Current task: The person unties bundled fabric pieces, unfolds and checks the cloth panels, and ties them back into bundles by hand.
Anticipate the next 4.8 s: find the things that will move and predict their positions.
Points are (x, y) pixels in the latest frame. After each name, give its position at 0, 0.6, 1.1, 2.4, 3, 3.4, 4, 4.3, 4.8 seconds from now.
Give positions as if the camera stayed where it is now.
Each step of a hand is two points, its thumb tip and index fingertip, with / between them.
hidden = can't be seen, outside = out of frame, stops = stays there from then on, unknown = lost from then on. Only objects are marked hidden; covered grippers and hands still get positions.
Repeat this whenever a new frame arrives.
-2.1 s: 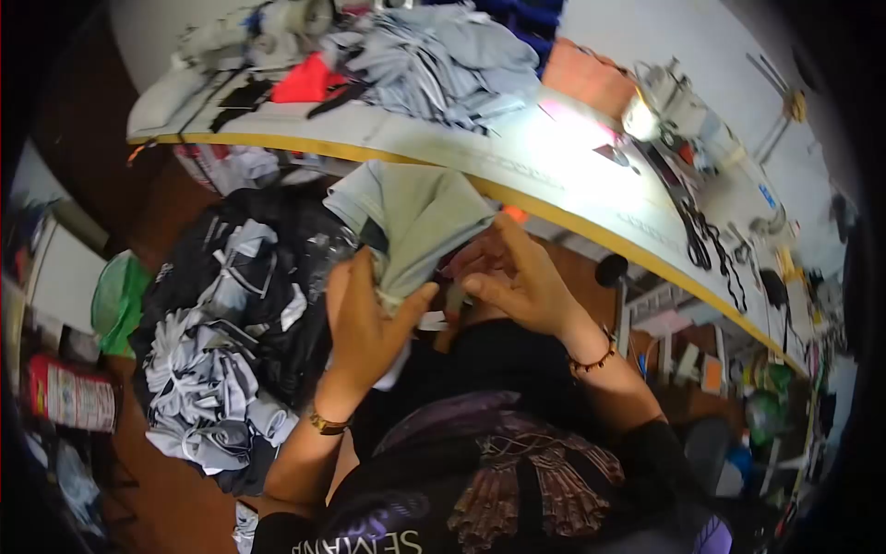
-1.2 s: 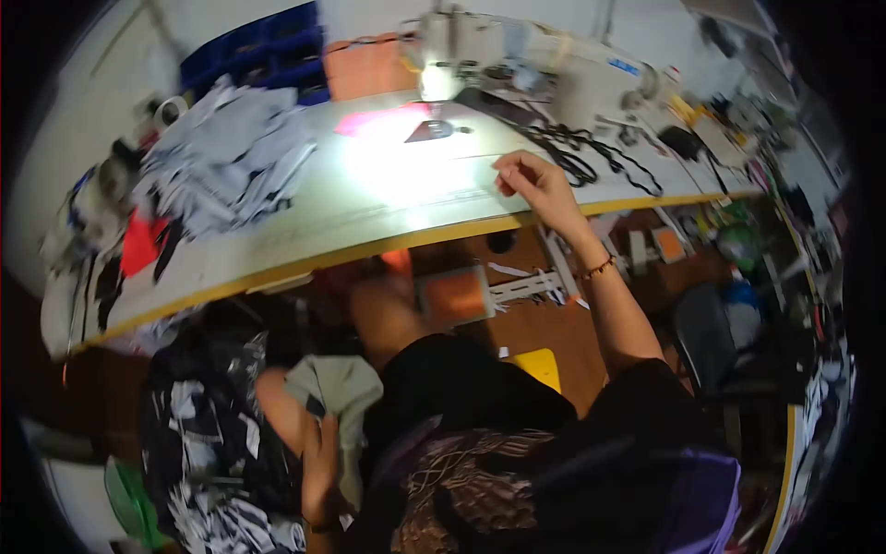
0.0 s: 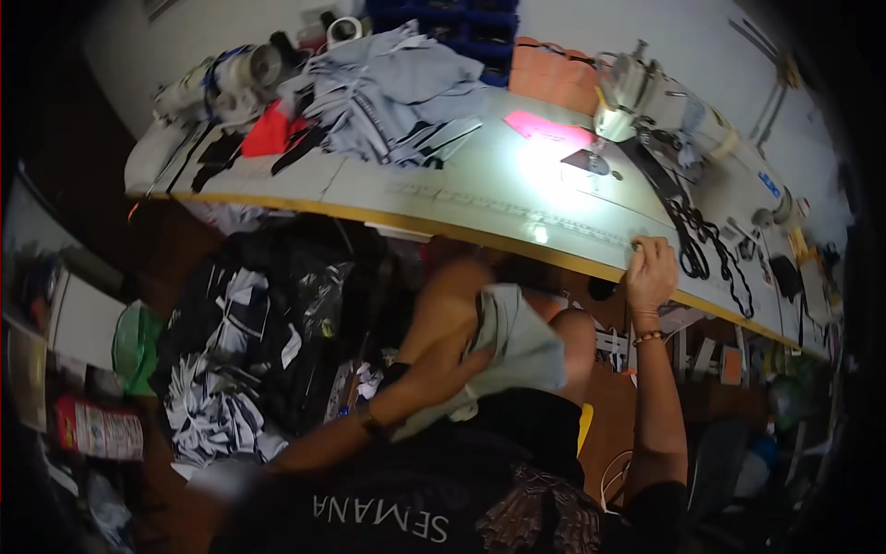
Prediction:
small stack of folded gray fabric pieces: (509, 349) (356, 230) (511, 158) (555, 170) stops
black smartphone: (299, 150) (299, 150) (299, 150) (206, 154) (215, 92) (208, 122) (194, 217) (180, 226) (190, 224)
left hand: (490, 354)/(482, 324) (325, 237)/(327, 215) (307, 152)/(306, 144) (162, 137)/(183, 130) (137, 90)/(168, 84) (134, 126)/(176, 109) (134, 230)/(173, 208) (120, 239)/(153, 212) (133, 241)/(165, 235)
right hand: (642, 249)/(638, 241) (615, 224)/(609, 223) (474, 204)/(466, 174) (192, 103)/(192, 86) (199, 79)/(213, 66) (187, 97)/(200, 92) (166, 193)/(179, 177) (162, 206)/(170, 184) (171, 204)/(184, 196)

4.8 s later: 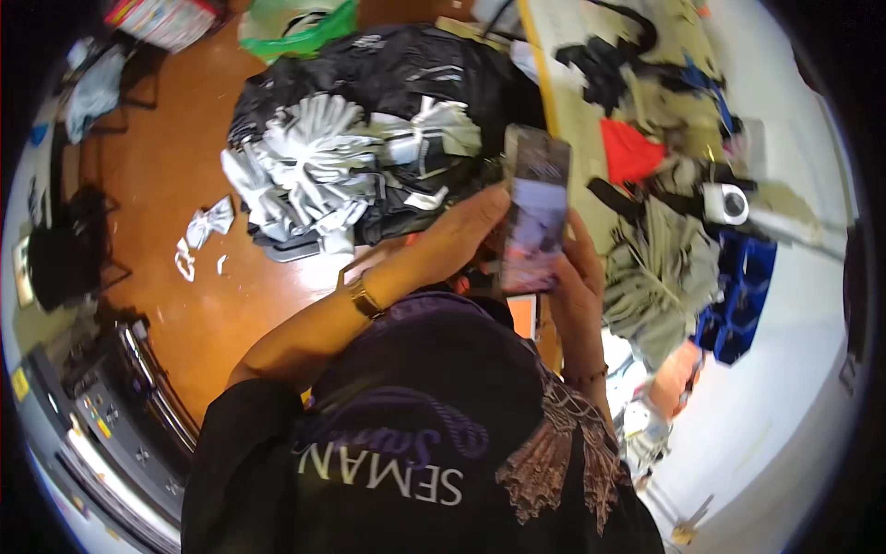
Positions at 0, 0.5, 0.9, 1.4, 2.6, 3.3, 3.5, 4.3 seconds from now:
black smartphone: (533, 211) (608, 244) (594, 229) stops
large tied bundle of gray fabric: (321, 152) (315, 144) (318, 145) (344, 167) (372, 213) (383, 231) (385, 235) (382, 243)
left hand: (500, 196)/(516, 202) (327, 166)/(292, 175) (331, 182)/(288, 174) (363, 218)/(350, 196) (349, 262)/(344, 243) (402, 286)/(409, 281) (377, 292)/(378, 287) (388, 290)/(393, 289)
right hand: (554, 255)/(563, 209) (608, 266)/(622, 253) (610, 261)/(621, 246) (439, 222)/(431, 210) (397, 254)/(407, 236) (394, 271)/(382, 257) (413, 270)/(398, 263) (404, 265)/(404, 246)

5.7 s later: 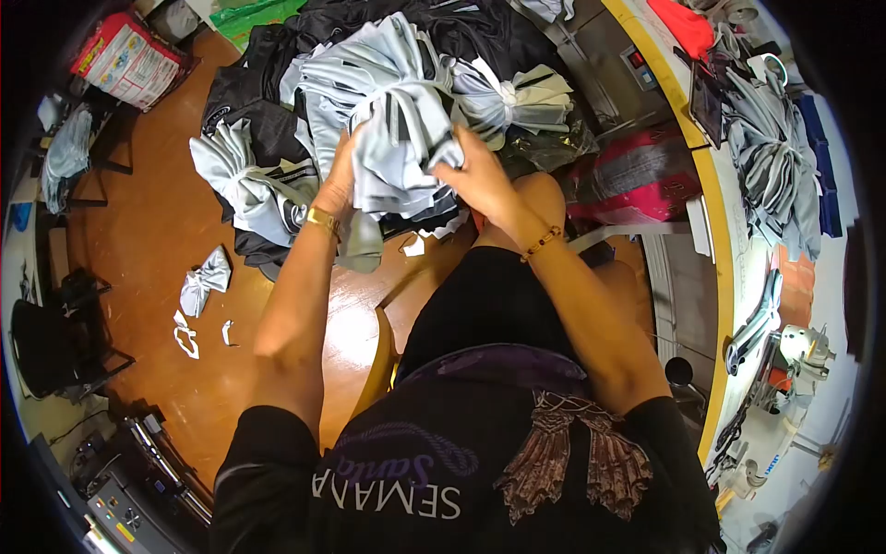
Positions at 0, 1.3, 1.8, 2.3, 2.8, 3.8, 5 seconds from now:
large tied bundle of gray fabric: (388, 118) (435, 170) (435, 175) (426, 161) (418, 162) (419, 152) (420, 167)
left hand: (365, 121)/(376, 123) (419, 232)/(419, 230) (439, 189)/(432, 188) (447, 251)/(443, 224) (445, 254)/(457, 232) (453, 219)/(451, 202) (402, 186)/(413, 191)
right hand: (435, 165)/(447, 129) (530, 198)/(524, 189) (527, 196)/(526, 186) (462, 235)/(442, 199) (462, 169)/(464, 145) (440, 209)/(431, 200) (471, 160)/(481, 128)

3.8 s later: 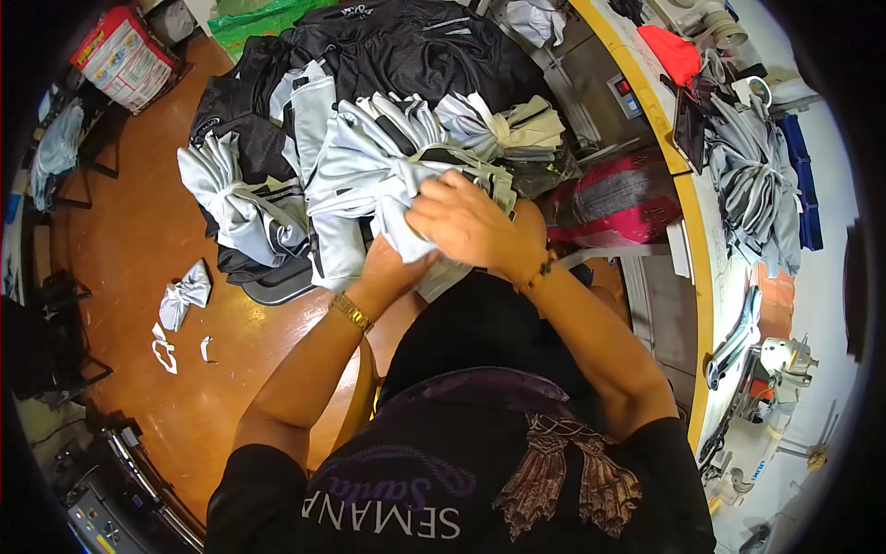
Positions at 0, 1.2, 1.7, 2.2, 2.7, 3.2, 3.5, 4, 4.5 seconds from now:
large tied bundle of gray fabric: (408, 177) (406, 191) (384, 213) (408, 185) (448, 173) (448, 173) (448, 173) (448, 173) (429, 183)
long folded gray cloth panel: (321, 173) (321, 173) (321, 173) (322, 172) (324, 173) (455, 236) (729, 143) (785, 223) (794, 194)
left hand: (437, 244)/(436, 227) (389, 210)/(399, 214) (354, 219)/(386, 224) (335, 196)/(320, 168) (329, 209)/(335, 208) (451, 320)/(443, 245) (445, 321)/(469, 282) (439, 339)/(458, 306) (424, 245)/(430, 222)
right hand: (427, 235)/(419, 226) (457, 186)/(468, 154) (399, 269)/(402, 242) (402, 293)/(384, 274) (408, 305)/(392, 284) (455, 241)/(438, 201) (772, 175)/(748, 158) (789, 199)/(793, 209) (605, 336)/(608, 304)

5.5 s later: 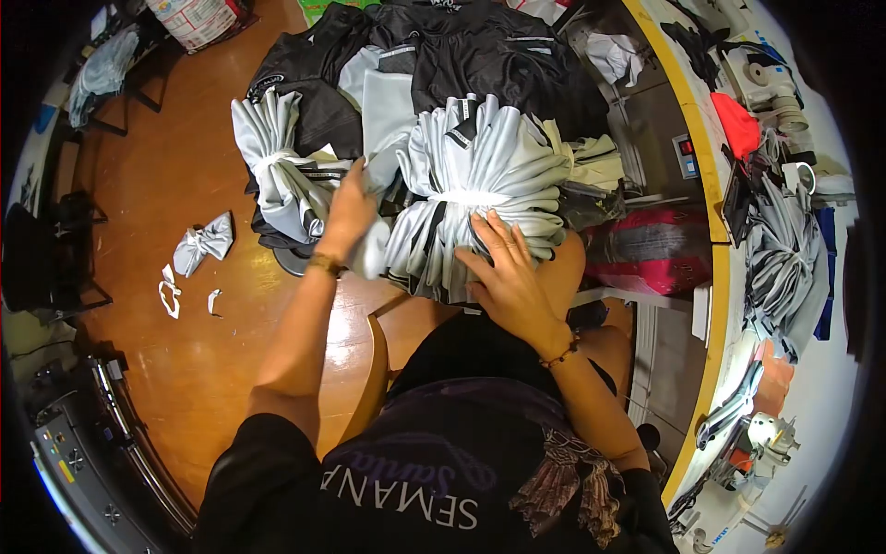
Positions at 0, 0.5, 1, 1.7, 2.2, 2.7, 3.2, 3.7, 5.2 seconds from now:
long folded gray cloth panel: (383, 166) (502, 256) (839, 291) (825, 266) (827, 269) hidden hidden hidden hidden
smaller tied bundle of gray fabric: (284, 166) (284, 166) (284, 166) (284, 166) (291, 185) (466, 199) (498, 225) (523, 223) (521, 239)
left hand: (368, 191)/(361, 158) (491, 335)/(509, 293) (456, 268)/(462, 256) (292, 152)/(268, 131) (277, 200)/(278, 179) (409, 203)/(421, 177) (454, 256)/(447, 200) (498, 245)/(494, 205) (454, 192)/(446, 182)
right hand: (476, 282)/(463, 254) (491, 269)/(475, 243) unknown

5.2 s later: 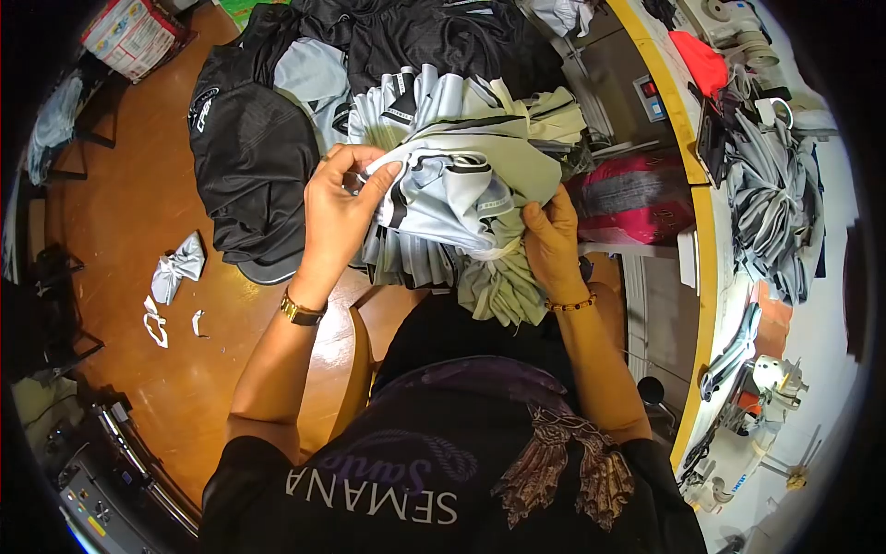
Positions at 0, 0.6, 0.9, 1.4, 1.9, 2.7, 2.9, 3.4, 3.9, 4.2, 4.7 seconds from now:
smaller tied bundle of gray fabric: (473, 208) (473, 209) (474, 204) (486, 226) (480, 219) (490, 209) (483, 211) (495, 216) stops
left hand: (394, 171)/(384, 161) (415, 180)/(398, 150) (400, 194)/(394, 193) (503, 269)/(518, 249) (462, 224)/(463, 216) (471, 284)/(470, 277) (447, 258)/(450, 239) (485, 250)/(488, 233) (477, 254)/(487, 240) (482, 255)/(493, 244) (477, 246)/(478, 233)
right hand: (530, 207)/(525, 172) (507, 226)/(509, 194) (515, 273)/(534, 216) (507, 260)/(497, 236) (513, 273)/(512, 255) (500, 254)/(499, 241) (483, 270)/(482, 243) (523, 263)/(513, 240) (506, 267)/(506, 251) (515, 273)/(518, 254) (495, 251)/(500, 242)

